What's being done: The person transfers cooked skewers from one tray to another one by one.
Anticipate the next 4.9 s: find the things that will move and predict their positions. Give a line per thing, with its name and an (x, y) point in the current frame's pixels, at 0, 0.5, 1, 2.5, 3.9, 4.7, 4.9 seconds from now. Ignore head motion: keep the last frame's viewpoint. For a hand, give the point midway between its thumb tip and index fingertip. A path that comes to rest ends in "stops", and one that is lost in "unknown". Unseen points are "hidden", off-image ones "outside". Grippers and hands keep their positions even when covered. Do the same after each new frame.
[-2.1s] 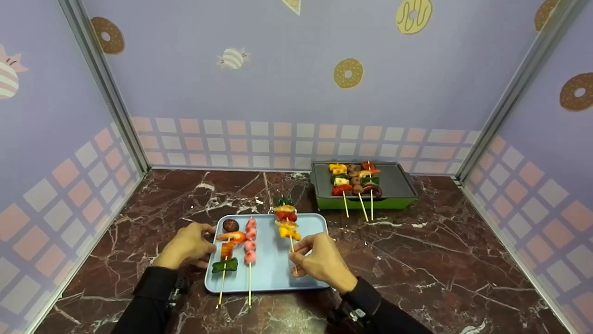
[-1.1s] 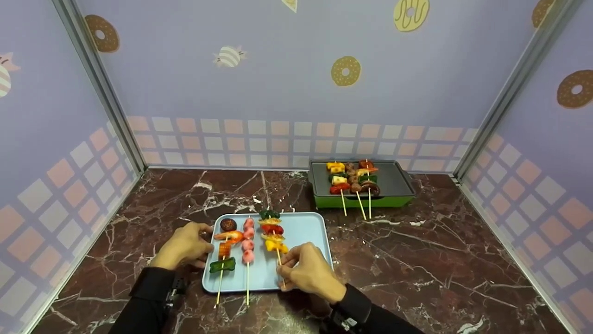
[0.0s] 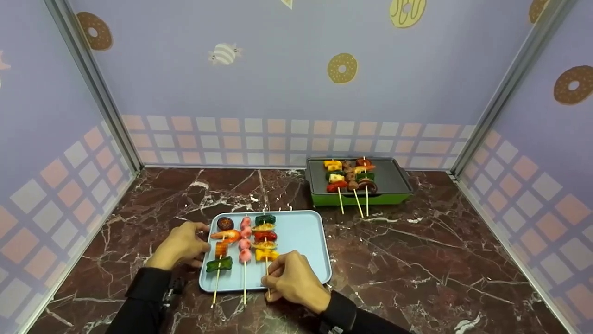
right hand: (261, 275) (261, 274) (265, 272) (294, 231) (333, 190) (336, 190) (337, 193)

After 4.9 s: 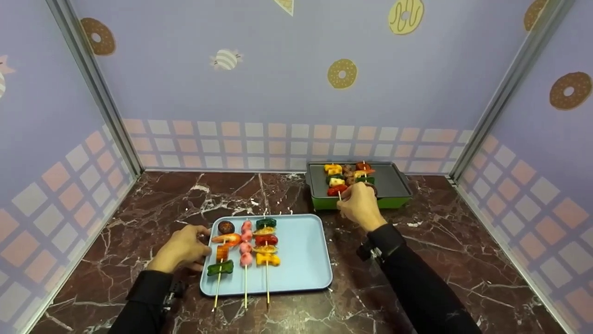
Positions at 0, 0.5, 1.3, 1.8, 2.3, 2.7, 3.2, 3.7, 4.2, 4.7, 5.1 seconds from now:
vegetable skewer with yellow tip and green, white and red pieces: (335, 181) (336, 182) (334, 179) (333, 178) (332, 185) (331, 187) (328, 192) (324, 195) (315, 205) (309, 213) (303, 219)
right hand: (338, 197) (336, 198) (334, 196) (333, 197) (334, 208) (335, 211) (333, 217) (328, 222) (322, 232) (315, 241) (310, 247)

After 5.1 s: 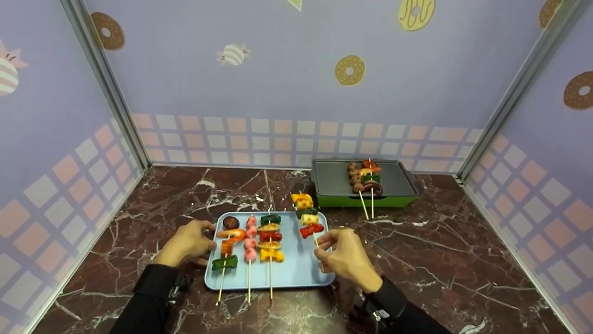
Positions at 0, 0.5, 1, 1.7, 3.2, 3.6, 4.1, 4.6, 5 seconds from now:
vegetable skewer with yellow tip and green, white and red pieces: (308, 216) (300, 226) (296, 234) (291, 238) stops
right hand: (314, 244) (308, 252) (303, 261) (291, 269) (300, 257) (308, 246) (318, 234) (327, 222) (338, 209)

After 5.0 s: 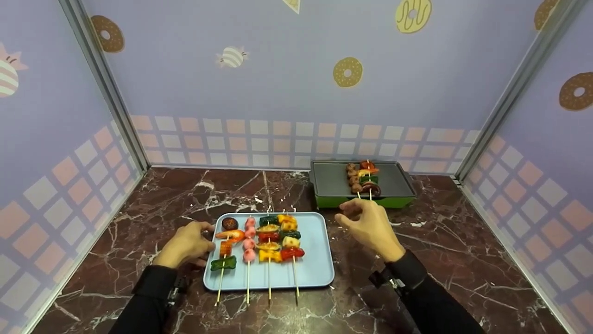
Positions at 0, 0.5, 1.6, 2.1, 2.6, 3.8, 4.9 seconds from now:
brown meatball skewer: (354, 179) (354, 179) (354, 179) (353, 178) (353, 178) (347, 180) (333, 191)
right hand: (336, 210) (347, 198) (356, 198) (356, 200) (355, 200) (348, 208) (338, 224)

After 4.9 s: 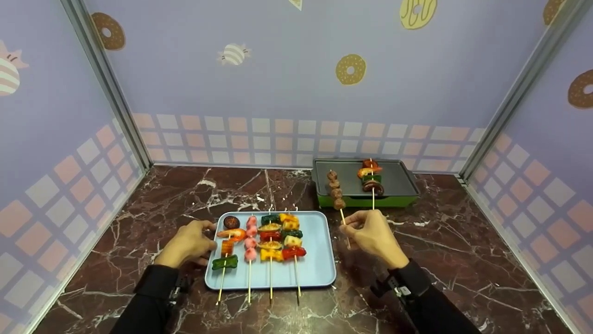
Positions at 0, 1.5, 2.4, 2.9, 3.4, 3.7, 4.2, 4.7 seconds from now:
brown meatball skewer: (335, 190) (315, 218) (310, 233) (308, 237) stops
right hand: (340, 223) (323, 255) (318, 269) (315, 273) stops

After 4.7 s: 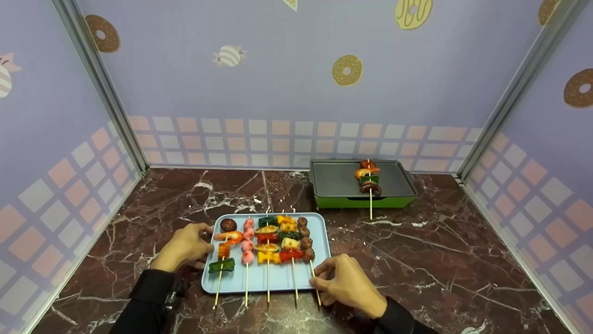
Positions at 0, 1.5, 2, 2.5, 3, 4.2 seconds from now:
right hand: (310, 275) (342, 231) (351, 220) (360, 210) (368, 202) (368, 195)

